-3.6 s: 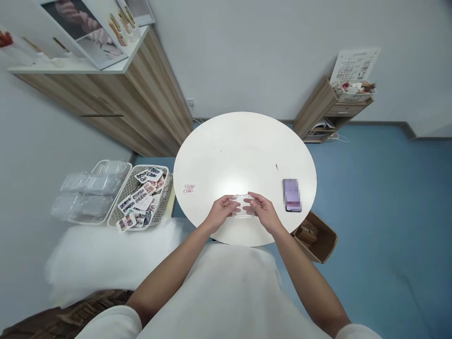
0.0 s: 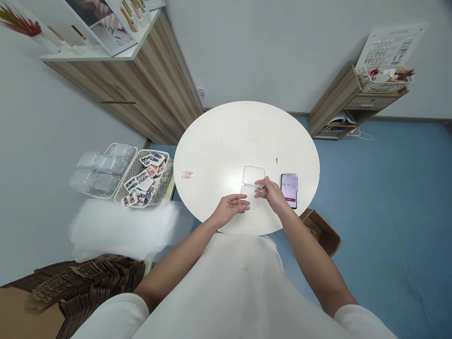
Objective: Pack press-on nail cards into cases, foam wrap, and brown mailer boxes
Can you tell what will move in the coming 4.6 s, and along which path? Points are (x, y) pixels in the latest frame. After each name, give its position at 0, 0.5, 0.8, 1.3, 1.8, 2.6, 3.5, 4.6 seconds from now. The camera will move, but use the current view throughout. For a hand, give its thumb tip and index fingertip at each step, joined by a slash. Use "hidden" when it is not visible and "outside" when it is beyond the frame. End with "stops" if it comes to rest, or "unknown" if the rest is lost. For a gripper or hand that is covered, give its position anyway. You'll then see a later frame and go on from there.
clear plastic hinged case: (251, 193) (245, 194) (242, 195) (242, 194) (243, 194) (243, 190) stops
pink press-on nail card: (187, 175) (187, 175) (187, 175) (187, 175) (187, 175) (187, 175) (187, 175) (206, 181)
left hand: (247, 207)/(247, 197) (243, 205)/(236, 192) (238, 205)/(235, 193) (240, 206)/(236, 193) (237, 207)/(236, 195) (239, 205)/(236, 193) (184, 182)/(181, 171) (203, 190)/(204, 173)
right hand: (267, 176)/(256, 182) (253, 203)/(255, 190) (249, 203)/(250, 192) (247, 205)/(250, 191) (249, 207)/(249, 195) (248, 204)/(251, 191) (195, 185)/(196, 175) (211, 190)/(213, 172)

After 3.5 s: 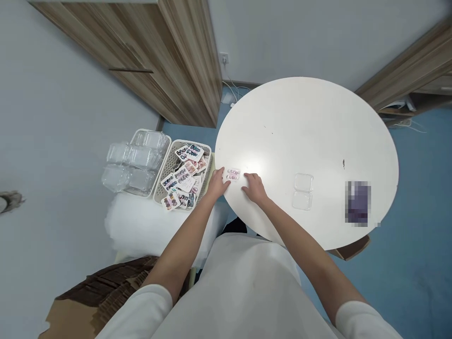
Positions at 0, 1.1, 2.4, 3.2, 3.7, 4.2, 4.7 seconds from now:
clear plastic hinged case: (302, 196) (302, 196) (302, 196) (300, 197) (310, 207) (317, 215) (325, 226)
pink press-on nail card: (233, 175) (261, 186) (301, 199) (300, 201) (308, 213) (316, 222) (324, 233)
left hand: (229, 182)/(224, 168) (256, 195)/(258, 176) (293, 208)/(297, 191) (295, 211)/(291, 195) (298, 218)/(294, 200) (303, 225)/(299, 208) (313, 232)/(305, 214)
right hand: (243, 187)/(243, 175) (266, 196)/(270, 176) (306, 210)/(306, 192) (305, 211)/(308, 192) (321, 220)/(319, 201) (330, 230)/(328, 208) (352, 219)/(329, 206)

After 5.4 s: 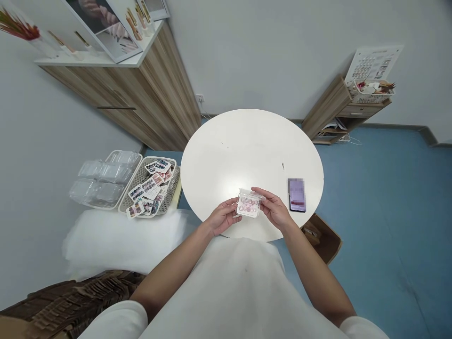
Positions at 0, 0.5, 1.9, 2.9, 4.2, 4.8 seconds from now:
clear plastic hinged case: (249, 203) (252, 202) (220, 192) (192, 183) stops
pink press-on nail card: (248, 206) (251, 203) (220, 192) hidden (193, 181) (193, 181)
left hand: (238, 205)/(242, 200) (242, 203)/(246, 199) (215, 200)/(211, 193) (184, 184)/(187, 183) (184, 197)/(183, 194) (162, 250)/(159, 247)
right hand: (262, 199)/(256, 191) (264, 207)/(259, 199) (226, 195)/(229, 188) unknown

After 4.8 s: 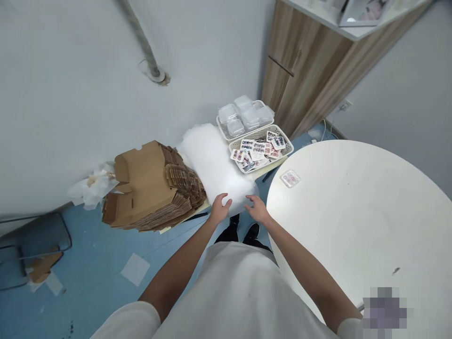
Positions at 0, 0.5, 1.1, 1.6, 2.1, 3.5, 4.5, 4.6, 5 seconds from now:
white foam wrap sheet: (218, 168) (218, 168) (215, 162) (215, 161) (215, 162) (315, 235) (322, 236) (324, 235) (316, 235)
left hand: (230, 200)/(228, 194) (227, 191)/(225, 182) (231, 190)/(224, 185) (233, 195)/(224, 188) (232, 203)/(220, 190) (295, 228)/(296, 214) (300, 243)/(307, 235) (300, 243)/(308, 233) (286, 181)/(285, 172)
right hand: (245, 205)/(245, 196) (226, 197)/(228, 183) (231, 185)/(238, 177) (250, 169)/(247, 173) (236, 183)/(243, 174) (320, 276)/(321, 268) (320, 265)/(331, 255) (322, 262)/(333, 254) (294, 196)/(301, 189)

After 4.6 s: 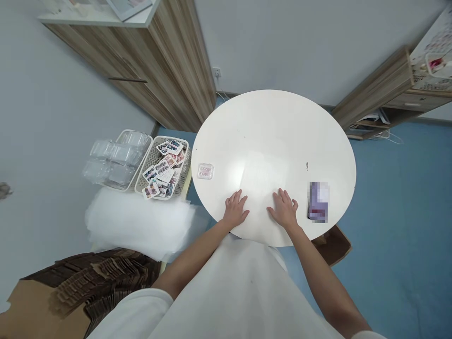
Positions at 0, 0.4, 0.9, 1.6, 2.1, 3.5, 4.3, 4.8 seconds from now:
clear plastic hinged case: (206, 171) (206, 171) (220, 177) (253, 208) (250, 207) hidden hidden hidden
pink press-on nail card: (206, 171) (206, 171) (220, 177) (253, 208) hidden hidden hidden hidden
left hand: (248, 211)/(248, 198) (200, 178)/(196, 170) (210, 180)/(214, 176) (245, 209)/(249, 209) (247, 224)/(252, 206) (247, 214)/(250, 210) (243, 195)/(244, 197) (242, 198)/(250, 198)
right hand: (271, 207)/(273, 194) (214, 184)/(218, 173) (222, 192)/(225, 178) (261, 222)/(257, 210) (255, 217)/(251, 206) (266, 216)/(260, 209) (267, 196)/(261, 198) (262, 204)/(256, 199)

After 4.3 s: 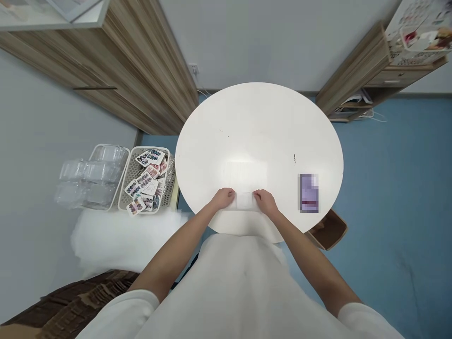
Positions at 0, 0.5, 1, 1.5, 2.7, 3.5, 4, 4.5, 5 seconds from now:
white foam wrap sheet: (246, 186) (247, 186) (244, 191) (244, 192) (245, 189) (240, 195) (238, 195) (235, 201) (242, 199)
left hand: (233, 196)/(235, 198) (232, 200)/(241, 198) (240, 216)/(245, 201) (240, 205)/(239, 202) (243, 208)/(247, 195) (240, 219)/(247, 202) (231, 216)/(224, 200) (227, 210)/(225, 209) (238, 214)/(240, 212)
right hand: (257, 194)/(252, 196) (253, 203)/(247, 198) (248, 215)/(247, 204) (248, 204)/(247, 200) (262, 199)/(271, 189) (249, 206)/(247, 201) (245, 213)/(247, 197) (241, 220)/(243, 203) (245, 214)/(241, 204)

